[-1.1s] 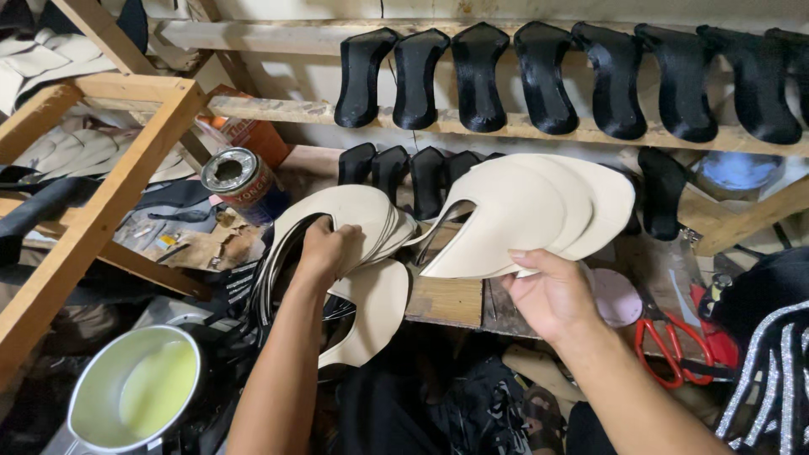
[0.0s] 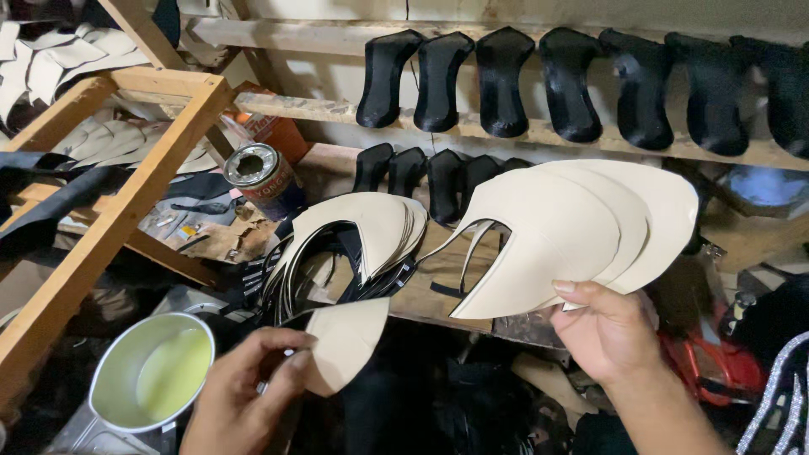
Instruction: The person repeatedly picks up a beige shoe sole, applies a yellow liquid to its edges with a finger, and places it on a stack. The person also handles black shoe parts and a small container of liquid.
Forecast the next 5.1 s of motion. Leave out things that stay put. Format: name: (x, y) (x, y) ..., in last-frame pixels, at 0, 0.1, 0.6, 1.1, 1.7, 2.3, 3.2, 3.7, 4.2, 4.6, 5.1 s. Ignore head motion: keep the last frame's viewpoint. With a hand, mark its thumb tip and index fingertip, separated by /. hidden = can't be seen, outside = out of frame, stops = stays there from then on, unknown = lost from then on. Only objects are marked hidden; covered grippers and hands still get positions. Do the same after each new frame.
beige pointed shoe upper piece: (344, 341) (325, 287) (420, 75) (412, 69) stops
beige shoe upper with strap: (544, 243) (532, 246) (517, 271) (447, 292) (413, 265) (411, 287) (472, 311) stops
beige shoe upper with strap: (626, 227) (613, 228) (598, 257) (513, 272) (518, 271) (471, 260) (508, 307) stops
beige and black shoe upper with glitter strap: (667, 221) (655, 218) (641, 243) (554, 262) (591, 240) (580, 282) (638, 414) (635, 436) outside (571, 422) (573, 426)
left hand: (302, 360)/(309, 345) (277, 313)/(278, 299) (370, 108)/(370, 80) (425, 283)/(440, 275) (388, 270)/(395, 244) (400, 276)/(394, 258) (473, 426)/(475, 415) outside/(550, 448) (458, 392)/(470, 376) (441, 368)/(447, 364) (480, 379)/(491, 365)
right hand: (564, 285)/(561, 231) (556, 288)/(551, 236) (544, 317)/(532, 276) (476, 347)/(465, 309) (576, 289)/(592, 220) (615, 329)/(617, 247) outside/(727, 384) outside/(681, 398) outside/(668, 428) (623, 380)/(635, 330) (564, 309)/(574, 285)

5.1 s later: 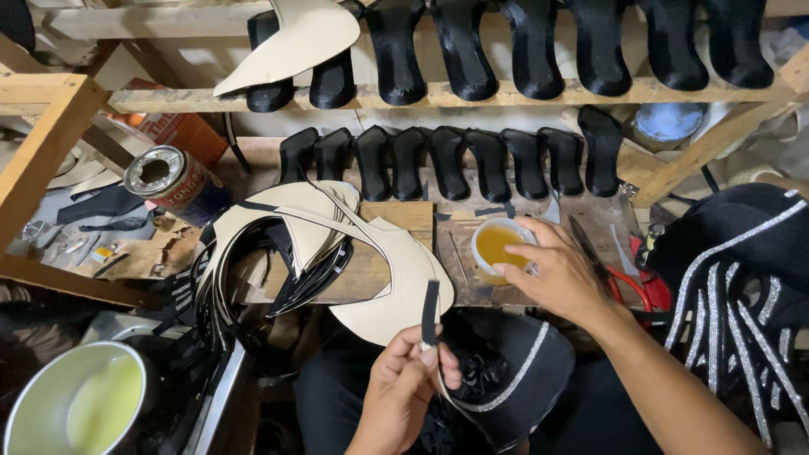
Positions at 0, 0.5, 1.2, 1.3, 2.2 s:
beige and black shoe upper with glitter strap: (518, 379) (448, 406) (489, 391) (486, 397) (499, 357)
left hand: (428, 352)/(438, 337) (456, 327)/(466, 321) (478, 329)/(486, 303) (478, 331)/(486, 304) (430, 303)/(439, 276)
right hand: (502, 269)/(510, 244) (505, 279)/(514, 256) (514, 307)/(484, 291) (522, 303)/(493, 288) (507, 417)/(491, 336)

